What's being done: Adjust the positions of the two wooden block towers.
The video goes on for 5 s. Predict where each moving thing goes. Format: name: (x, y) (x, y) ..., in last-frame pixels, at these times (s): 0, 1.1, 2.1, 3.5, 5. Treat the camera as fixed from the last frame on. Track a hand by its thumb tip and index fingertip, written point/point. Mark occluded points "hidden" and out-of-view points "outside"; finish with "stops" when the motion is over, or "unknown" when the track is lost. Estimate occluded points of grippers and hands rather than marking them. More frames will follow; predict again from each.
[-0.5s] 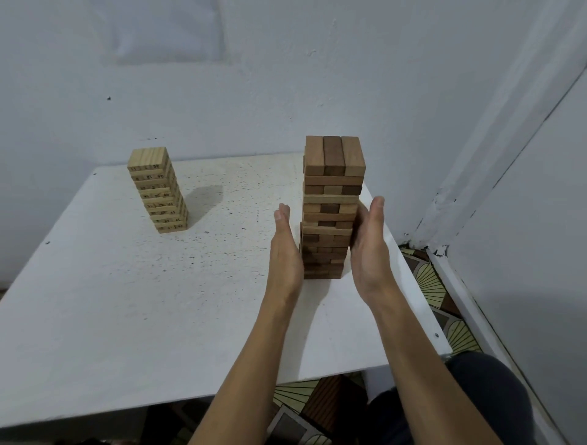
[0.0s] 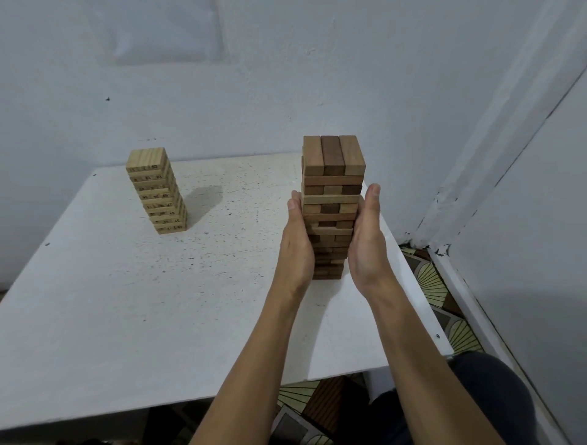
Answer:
left hand: (292, 201)/(320, 191) (293, 174)/(317, 168) (295, 147)/(295, 132) (294, 229)/(313, 218) (309, 270)/(292, 223)
right hand: (368, 186)/(327, 181) (364, 165)/(328, 160) (370, 138)/(345, 131) (359, 225)/(329, 212) (343, 275)/(346, 231)

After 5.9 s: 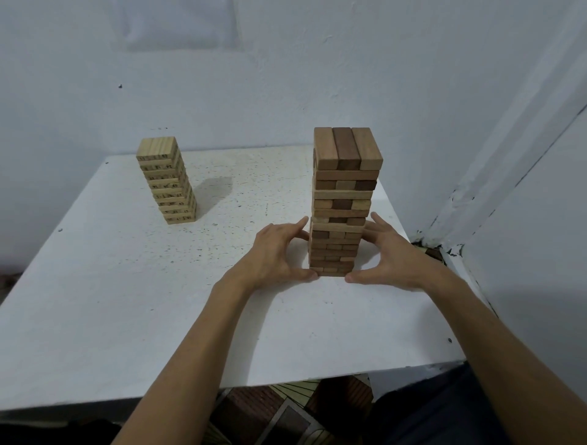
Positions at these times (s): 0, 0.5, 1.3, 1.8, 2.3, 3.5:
tall dark wooden block tower: (341, 204) (341, 203) (302, 185) (272, 170) (254, 160) (240, 151)
left hand: (321, 273)/(312, 226) (317, 273)/(310, 223) (287, 252)/(283, 214) (265, 235)/(259, 201) (252, 226)/(249, 194) (239, 213)/(235, 181)
right hand: (344, 277)/(339, 233) (342, 276)/(335, 235) (310, 256)/(307, 218) (285, 238)/(281, 202) (269, 227)/(266, 193) (258, 218)/(256, 188)

